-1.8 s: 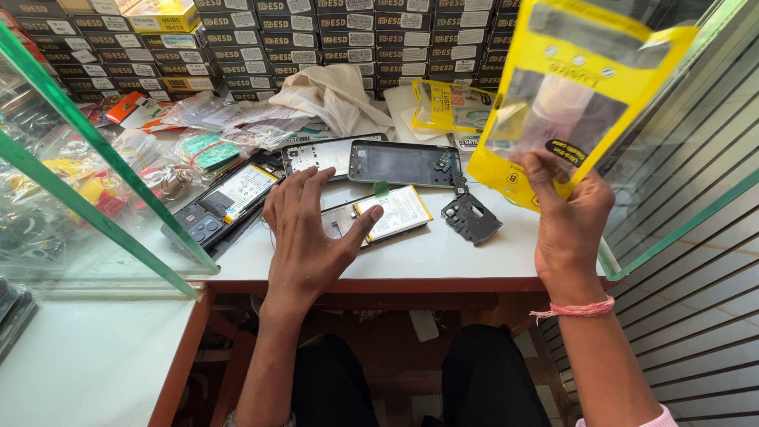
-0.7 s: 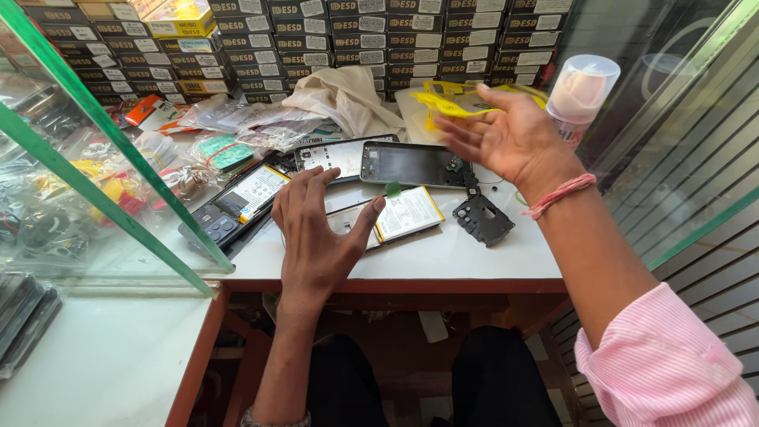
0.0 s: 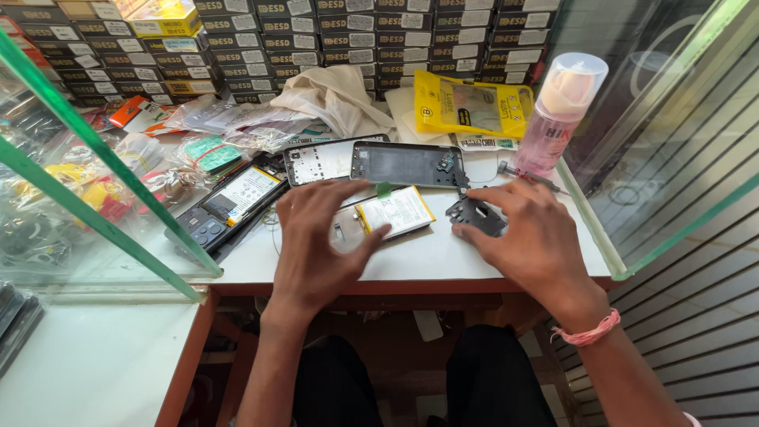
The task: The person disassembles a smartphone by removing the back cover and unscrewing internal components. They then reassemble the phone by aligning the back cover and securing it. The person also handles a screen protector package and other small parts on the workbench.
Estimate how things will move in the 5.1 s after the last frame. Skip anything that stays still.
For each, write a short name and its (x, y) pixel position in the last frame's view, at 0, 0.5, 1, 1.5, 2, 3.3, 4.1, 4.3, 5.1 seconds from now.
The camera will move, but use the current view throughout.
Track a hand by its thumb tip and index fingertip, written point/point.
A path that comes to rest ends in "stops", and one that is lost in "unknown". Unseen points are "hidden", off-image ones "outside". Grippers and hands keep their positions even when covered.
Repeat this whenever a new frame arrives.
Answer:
white phone battery: (394, 212) (403, 202) (410, 206) (491, 234) (525, 236) stops
black plastic motherboard cover: (477, 217) (516, 187) (529, 198) stops
phone chassis frame: (365, 223) (365, 223) (365, 223) (365, 223) (365, 223) (365, 223) (401, 219) (405, 209) (372, 185)
left hand: (386, 234)/(364, 186) (401, 227)/(398, 201) (415, 235)/(396, 175) (356, 197)/(356, 183) (349, 198)/(348, 183) (294, 226)/(310, 201) (370, 230)/(357, 211) (367, 212)/(363, 208) (360, 198)/(348, 183)
right hand: (462, 228)/(475, 192) (497, 207)/(504, 178) (472, 226)/(485, 177) (490, 239)/(483, 216) (500, 265)/(479, 235) (483, 259)/(470, 231) (452, 247)/(455, 196) (452, 218)/(446, 198) (411, 240)/(447, 210)

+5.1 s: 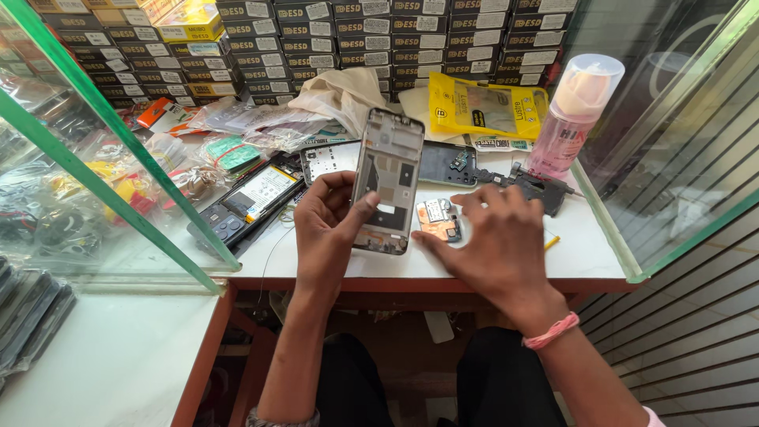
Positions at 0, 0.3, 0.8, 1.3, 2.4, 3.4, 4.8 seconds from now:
phone chassis frame: (388, 181) (390, 186) (409, 202) (411, 206) (418, 206) (417, 205) (429, 190)
copper-shielded circuit board: (439, 221) (470, 207) (487, 193) stops
left hand: (375, 194)/(364, 180) (385, 213)/(369, 186) (389, 209)/(380, 206) (387, 194)/(377, 182) (430, 321)/(414, 291) (390, 193)/(389, 170) (399, 231)/(396, 225)
right hand: (426, 237)/(461, 208) (459, 220)/(483, 188) (422, 223)/(420, 214) (435, 211)/(427, 217) (435, 211)/(433, 220) (448, 198)/(435, 217) (446, 204)/(441, 206)

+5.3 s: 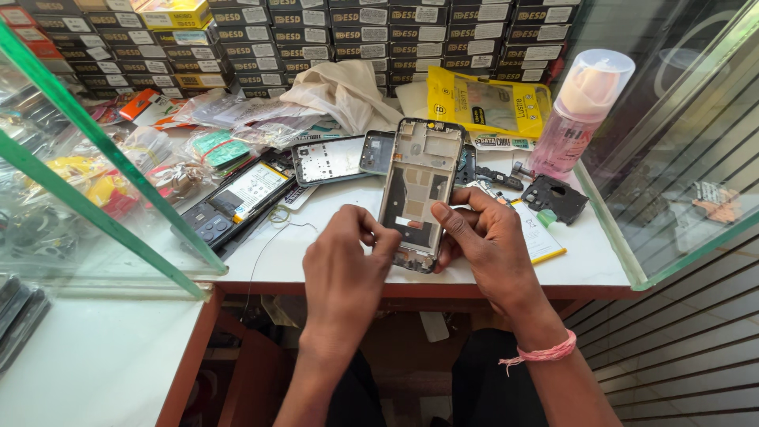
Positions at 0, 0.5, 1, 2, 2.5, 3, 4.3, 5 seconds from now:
phone chassis frame: (422, 195) (418, 200) (407, 208) (394, 238) (397, 253) stops
copper-shielded circuit board: (485, 192) (485, 192) (485, 192) (485, 192) (485, 192) (486, 197) (393, 211) (402, 208)
left hand: (390, 228)/(372, 237) (384, 233)/(396, 202) (383, 203)/(372, 175) (332, 206)/(355, 185) (342, 215)/(350, 195) (332, 203)/(339, 187) (347, 206)/(360, 194) (387, 229)/(372, 196)
right hand: (436, 209)/(430, 208) (438, 209)/(433, 213) (437, 207)/(424, 214) (426, 284)/(444, 223) (462, 227)/(482, 190) (472, 210)/(493, 181) (408, 225)/(411, 211) (424, 219)/(429, 198)

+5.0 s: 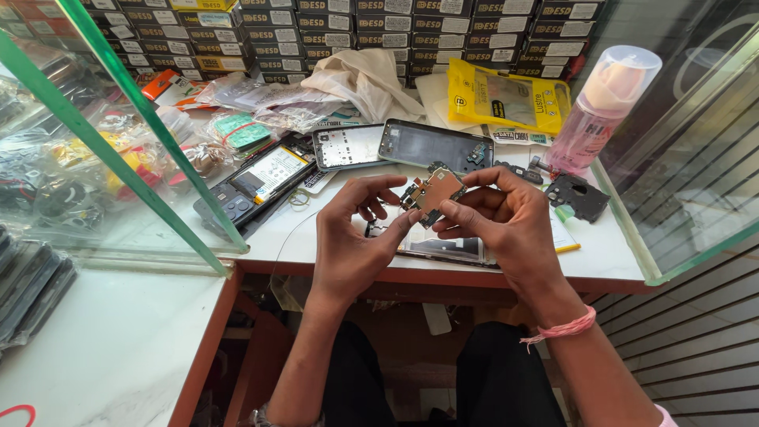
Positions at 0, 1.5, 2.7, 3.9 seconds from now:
copper-shielded circuit board: (433, 195) (457, 198) (473, 186) (488, 168)
left hand: (417, 215)/(404, 181) (417, 224)/(426, 192) (416, 206)/(432, 174) (421, 199)/(437, 184)
right hand: (454, 207)/(459, 187) (459, 195)/(449, 194) (471, 186)/(467, 187) (512, 174)/(489, 171)

